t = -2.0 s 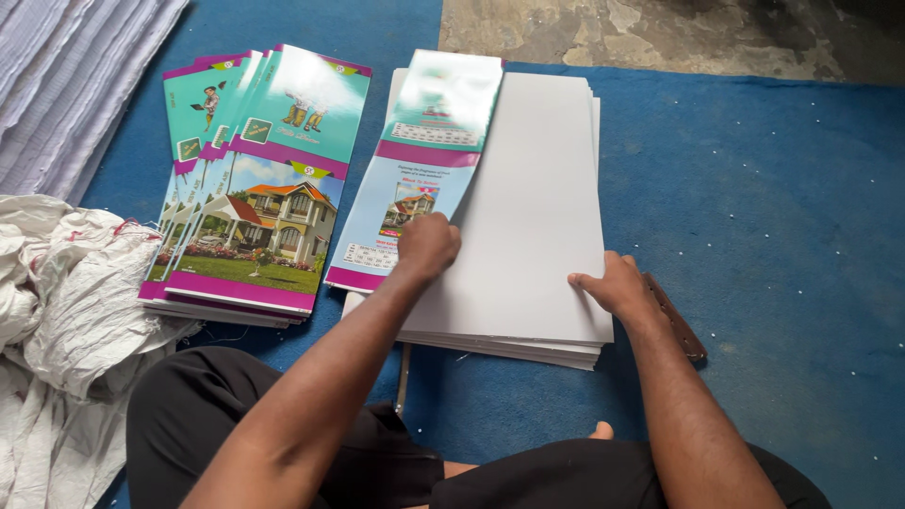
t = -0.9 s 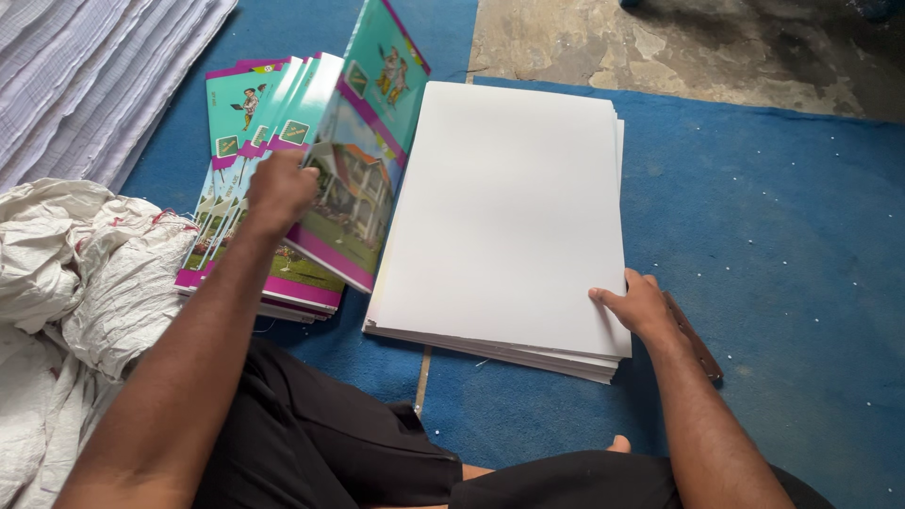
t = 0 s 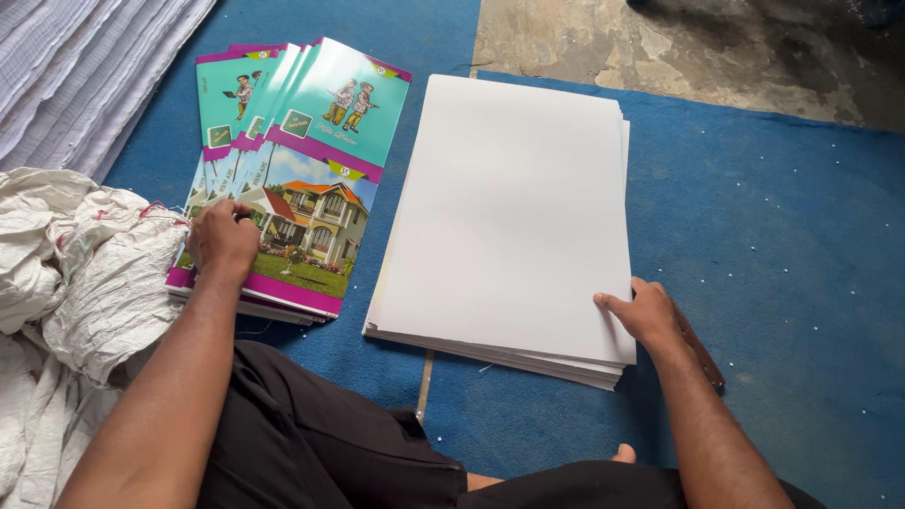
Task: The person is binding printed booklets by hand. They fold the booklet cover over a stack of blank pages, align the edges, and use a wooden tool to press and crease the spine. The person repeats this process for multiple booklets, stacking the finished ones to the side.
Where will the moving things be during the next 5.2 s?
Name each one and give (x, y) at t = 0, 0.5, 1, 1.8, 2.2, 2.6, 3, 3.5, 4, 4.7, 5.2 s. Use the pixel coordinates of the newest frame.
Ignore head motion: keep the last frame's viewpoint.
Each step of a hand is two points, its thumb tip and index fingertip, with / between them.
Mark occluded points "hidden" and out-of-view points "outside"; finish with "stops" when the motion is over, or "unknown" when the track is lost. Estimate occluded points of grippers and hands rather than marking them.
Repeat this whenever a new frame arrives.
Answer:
booklet cover sheet, white inside and printed outside: (512, 211) (516, 211) (524, 206) (541, 213) (552, 213) (548, 213) (550, 208) (543, 196) (528, 180) (519, 178) (517, 187)
left hand: (243, 222)/(245, 211) (273, 214)/(270, 195) (356, 230)/(357, 224) (421, 277)/(420, 246) (439, 274)/(432, 241) (443, 274)/(435, 238) (445, 277)/(436, 245) (444, 271)/(441, 234) (477, 233)/(474, 249) (468, 236)/(466, 244) (462, 238)/(435, 221)
right hand: (596, 297)/(623, 292) (597, 295)/(637, 278) (630, 276)/(637, 266) (657, 274)/(662, 255) (663, 243)/(663, 231) (605, 231)/(627, 219) (575, 239)/(585, 214) (528, 255)/(539, 219) (489, 252)/(490, 222) (515, 201)/(537, 164) (506, 212)/(529, 175)

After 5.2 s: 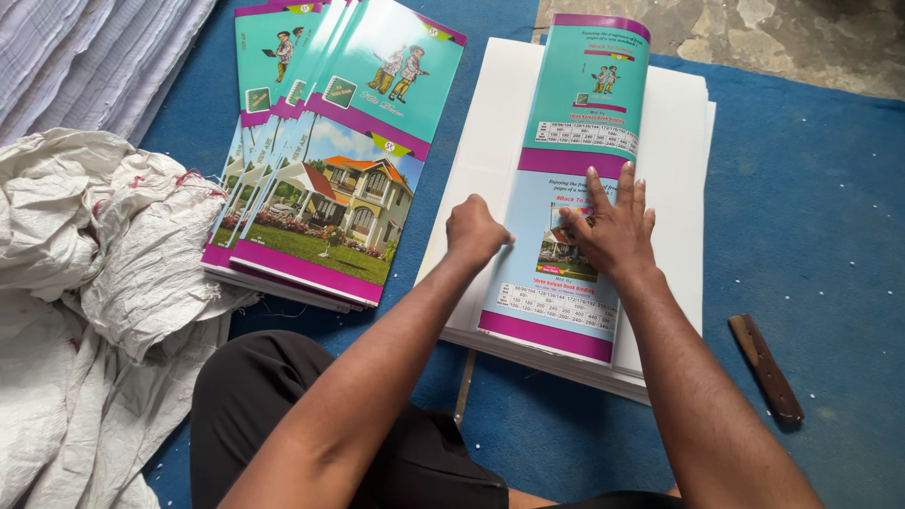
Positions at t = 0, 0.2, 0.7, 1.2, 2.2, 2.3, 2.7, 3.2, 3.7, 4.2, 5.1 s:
flat dark wooden creasing tool: (765, 368) (765, 368) (765, 368) (765, 368) (765, 368) (765, 368) (765, 368) (765, 368) (765, 368) (765, 368) (756, 301)
left hand: (511, 238)/(482, 217) (497, 231)/(486, 214) (492, 226)/(488, 214) (492, 227)/(489, 219) (524, 261)/(550, 202) (523, 251)/(561, 203) (521, 256)/(557, 211) (524, 261)/(555, 211) (542, 277)/(552, 208) stops
right hand: (561, 212)/(590, 172) (559, 213)/(587, 174) (557, 214)/(585, 174) (555, 215)/(584, 176) (568, 209)/(588, 173) (566, 209)/(591, 171) (560, 210)/(587, 177) (562, 208)/(593, 175) (606, 212)/(614, 191) (724, 284)/(725, 268) (740, 307)/(747, 298)

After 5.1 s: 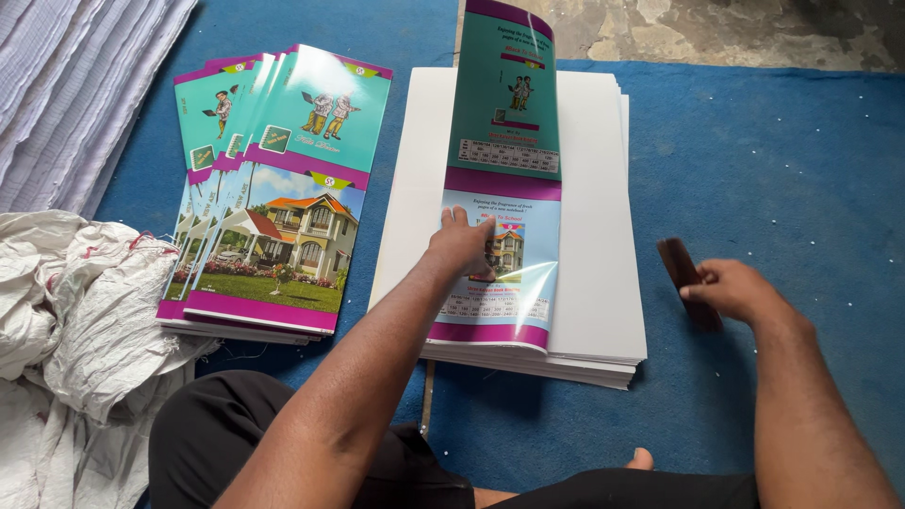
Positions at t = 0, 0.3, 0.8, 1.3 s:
flat dark wooden creasing tool: (689, 284) (628, 243) (570, 264) (565, 236)
right hand: (685, 290)/(692, 279) (630, 250)/(623, 236) (571, 271)/(559, 247) (570, 246)/(560, 222)

